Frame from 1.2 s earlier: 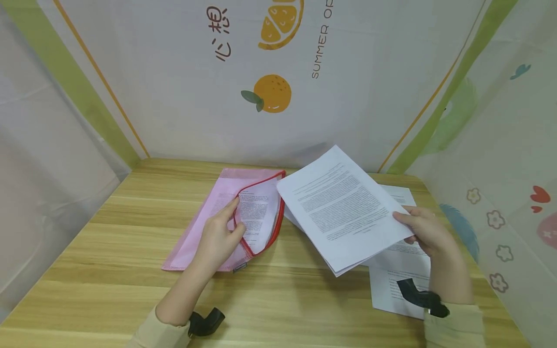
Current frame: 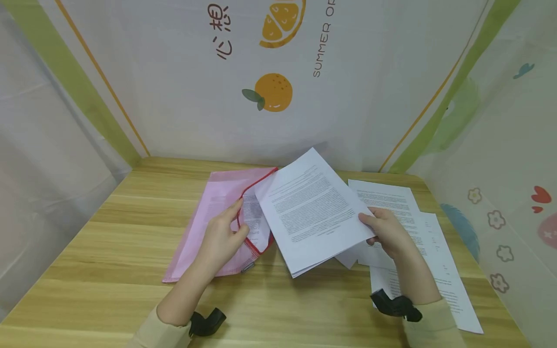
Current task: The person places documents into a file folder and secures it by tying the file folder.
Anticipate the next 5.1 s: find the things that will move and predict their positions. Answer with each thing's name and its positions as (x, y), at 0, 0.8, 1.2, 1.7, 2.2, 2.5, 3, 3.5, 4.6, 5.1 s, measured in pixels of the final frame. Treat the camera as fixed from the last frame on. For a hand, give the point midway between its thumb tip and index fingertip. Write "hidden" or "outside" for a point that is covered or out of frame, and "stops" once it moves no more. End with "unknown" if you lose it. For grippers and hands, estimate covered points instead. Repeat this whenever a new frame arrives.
printed multi-page document: (313, 210) (303, 205) (294, 219) (294, 222) (294, 223) (297, 222) (304, 211) (299, 212) (290, 217) (296, 215)
left hand: (238, 213) (243, 216) (244, 217) (246, 217) (248, 218) (246, 217) (247, 218) (246, 219) (250, 222) (252, 222)
right hand: (354, 215) (344, 211) (331, 224) (329, 229) (326, 230) (332, 227) (344, 216) (339, 215) (321, 220) (328, 221)

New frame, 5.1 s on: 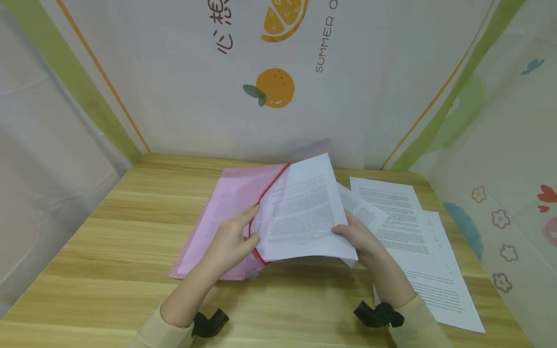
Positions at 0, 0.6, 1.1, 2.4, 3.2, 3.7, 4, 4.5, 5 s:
pink zip file pouch with red trim: (227, 220) (229, 219) (238, 223) (244, 222) stops
printed multi-page document: (297, 213) (292, 215) (280, 222) (272, 223) stops
printed white document: (353, 208) (353, 208) (353, 208) (353, 208) (353, 208) (353, 208) (353, 208) (353, 208) (335, 209)
left hand: (252, 220) (255, 222) (257, 223) (263, 227) (258, 220) stops
right hand: (329, 219) (317, 220) (302, 228) (278, 230) (288, 231) (328, 217) (354, 210) (371, 207) (373, 211)

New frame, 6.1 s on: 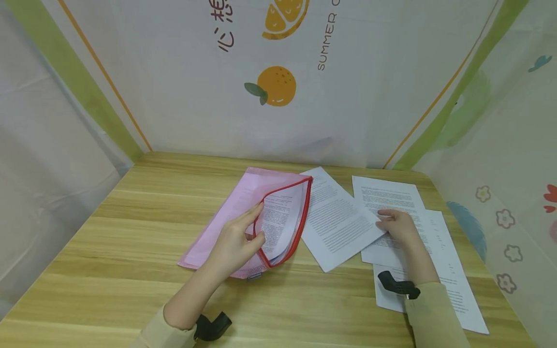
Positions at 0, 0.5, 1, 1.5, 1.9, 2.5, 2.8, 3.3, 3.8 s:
printed multi-page document: (272, 220) (273, 220) (272, 221) (272, 221) (271, 220) (269, 218) (267, 215) (264, 213) (262, 212)
printed white document: (333, 217) (335, 220) (335, 223) (340, 225) (345, 222) (352, 211) (355, 208) (359, 205) (365, 202)
left hand: (258, 219) (258, 219) (257, 218) (257, 218) (255, 216) (252, 214) (249, 211) (245, 209) (243, 208)
right hand: (375, 218) (368, 222) (366, 225) (372, 226) (379, 222) (388, 216) (393, 215) (400, 212) (407, 211)

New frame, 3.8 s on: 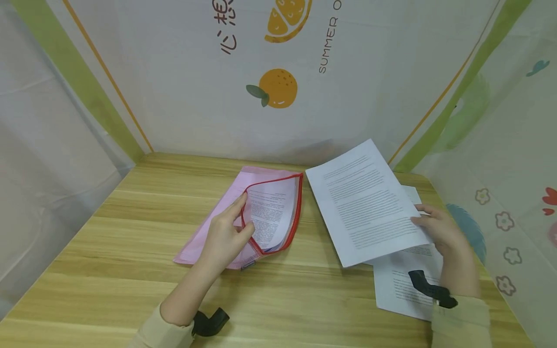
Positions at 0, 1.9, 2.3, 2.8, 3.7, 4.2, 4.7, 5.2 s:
printed multi-page document: (263, 213) (263, 211) (262, 211) (263, 213) (262, 218) (263, 221) (264, 224) hidden
printed white document: (366, 203) (364, 214) (351, 213) (339, 208) (322, 208) (314, 203) (314, 203) (311, 197)
left hand: (244, 208) (243, 207) (245, 208) (248, 210) (251, 214) (253, 215) (257, 219) (259, 223)
right hand: (407, 213) (407, 218) (392, 216) (381, 214) (363, 214) (354, 212) stops

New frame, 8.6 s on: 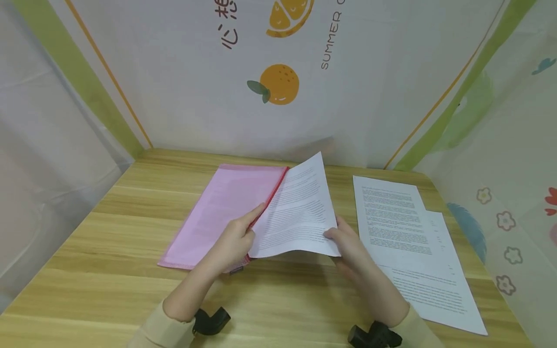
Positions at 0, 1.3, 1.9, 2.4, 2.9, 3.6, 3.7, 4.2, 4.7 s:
pink zip file pouch with red trim: (223, 216) (227, 218) (235, 220) (240, 221) (245, 222) stops
printed white document: (295, 211) (286, 218) (284, 224) stops
left hand: (253, 217) (258, 226) (265, 229) (271, 235) (272, 233) (272, 229) stops
right hand: (321, 223) (303, 232) (299, 233) (283, 238) (270, 246) (270, 245) (271, 245) (281, 242) (285, 245)

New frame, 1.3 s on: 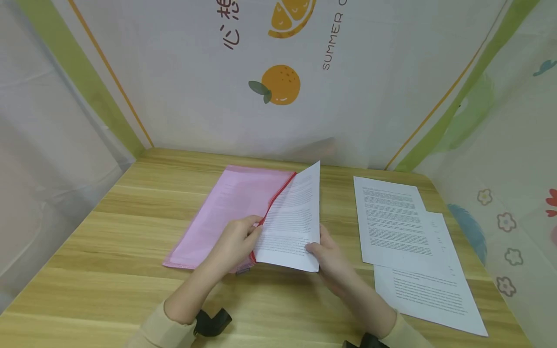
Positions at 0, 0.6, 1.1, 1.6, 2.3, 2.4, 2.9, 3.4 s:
pink zip file pouch with red trim: (228, 217) (236, 219) (241, 221) (246, 222) stops
printed white document: (286, 218) (284, 224) stops
left hand: (259, 226) (266, 229) (272, 235) (273, 233) (273, 229) stops
right hand: (304, 232) (300, 233) (284, 238) (270, 246) (270, 245) (271, 245) (282, 242) (286, 245)

